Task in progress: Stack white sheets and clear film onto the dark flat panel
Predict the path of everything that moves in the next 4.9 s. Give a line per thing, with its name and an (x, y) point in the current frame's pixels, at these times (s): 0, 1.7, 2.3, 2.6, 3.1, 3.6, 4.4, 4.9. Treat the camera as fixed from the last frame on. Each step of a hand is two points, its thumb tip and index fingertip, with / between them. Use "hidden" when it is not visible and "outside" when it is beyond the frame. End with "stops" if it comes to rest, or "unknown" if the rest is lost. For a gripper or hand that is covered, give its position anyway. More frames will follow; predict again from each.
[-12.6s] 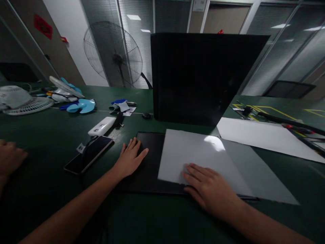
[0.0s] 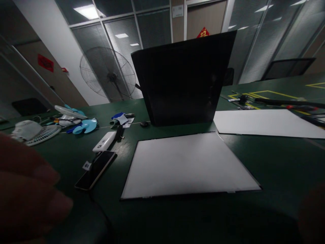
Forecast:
opaque white sheet: (264, 123) (264, 123) (268, 125) (272, 123) (250, 137) (184, 159) (182, 163) (182, 163)
frosted translucent sheet: hidden hidden hidden hidden (254, 125) (254, 125) (254, 125) (268, 125)

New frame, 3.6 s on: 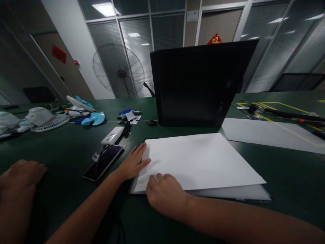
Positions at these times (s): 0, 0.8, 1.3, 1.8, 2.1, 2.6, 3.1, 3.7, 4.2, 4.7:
frosted translucent sheet: (272, 134) (272, 134) (290, 135) (293, 157) (238, 169) (221, 169) (196, 166) (194, 164) stops
right hand: (149, 193)/(151, 189) (235, 143)/(237, 134) (244, 140)/(246, 139) (236, 141)/(235, 141) (195, 206)/(183, 172) (234, 147)/(248, 157) (225, 145)/(226, 139) (226, 146)/(227, 140) (226, 146)/(226, 140) (223, 149)/(222, 140)

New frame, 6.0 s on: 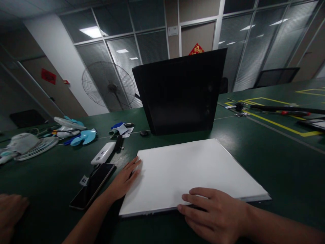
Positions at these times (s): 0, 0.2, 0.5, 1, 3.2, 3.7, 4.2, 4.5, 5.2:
dark flat panel: hidden (186, 178) (185, 176) (186, 172) (263, 129) (247, 143) (215, 170) (186, 180) (184, 186)
opaque white sheet: (186, 174) (186, 173) (185, 169) (186, 162) (253, 124) (258, 132) stops
frosted translucent sheet: (186, 174) (186, 173) (185, 169) (185, 162) (247, 126) (246, 136) stops
left hand: (139, 171)/(142, 161) (135, 168)/(140, 159) (133, 169)/(138, 158) (135, 178)/(141, 160) (140, 173)/(141, 160) (140, 173)/(142, 160) (141, 174)/(142, 161) (128, 162)/(135, 156) (143, 176)/(145, 163)
right hand: (192, 224)/(186, 219) (195, 223)/(190, 219) (201, 221)/(197, 216) (205, 207)/(200, 203) (309, 136)/(297, 123) unknown

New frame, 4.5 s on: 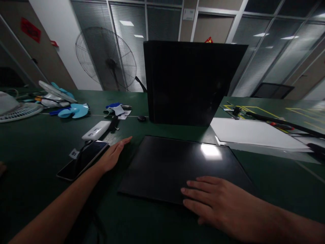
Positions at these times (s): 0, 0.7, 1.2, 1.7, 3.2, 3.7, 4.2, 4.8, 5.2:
dark flat panel: (184, 166) (179, 172) stops
frosted translucent sheet: (254, 134) (254, 134) (255, 136) (257, 136) (263, 138) (263, 139) (269, 154) (241, 157) (234, 159)
left hand: (125, 142)/(132, 138) (139, 158)/(142, 147) (140, 160)/(138, 152) (142, 161)/(145, 147) stops
right hand: (201, 217)/(180, 199) (228, 144)/(232, 138) (229, 142)/(233, 142) (226, 143)/(225, 141) (223, 144)/(225, 145) (225, 142)/(226, 142) (217, 150)/(215, 149) (199, 179)/(188, 167) (211, 157)/(208, 143)

